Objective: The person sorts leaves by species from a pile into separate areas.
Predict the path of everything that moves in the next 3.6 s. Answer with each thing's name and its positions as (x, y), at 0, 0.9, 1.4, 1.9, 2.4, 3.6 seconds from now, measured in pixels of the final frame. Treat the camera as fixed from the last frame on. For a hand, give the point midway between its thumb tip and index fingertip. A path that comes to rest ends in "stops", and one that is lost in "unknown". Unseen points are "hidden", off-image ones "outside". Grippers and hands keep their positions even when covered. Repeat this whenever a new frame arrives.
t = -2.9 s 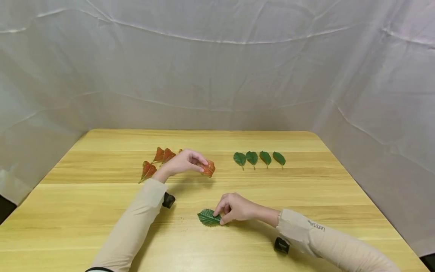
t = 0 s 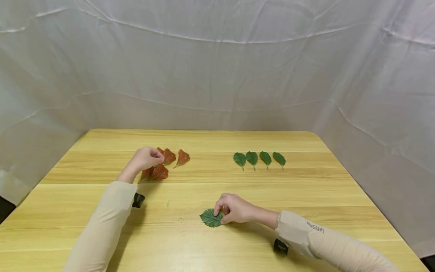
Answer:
green leaf: (211, 218) (215, 214) (218, 212) (222, 210) (226, 206) (245, 182)
left hand: (165, 160) (192, 180) (202, 195) (208, 208) stops
right hand: (220, 220) (221, 219) (223, 218) (226, 217) (231, 212) (248, 184)

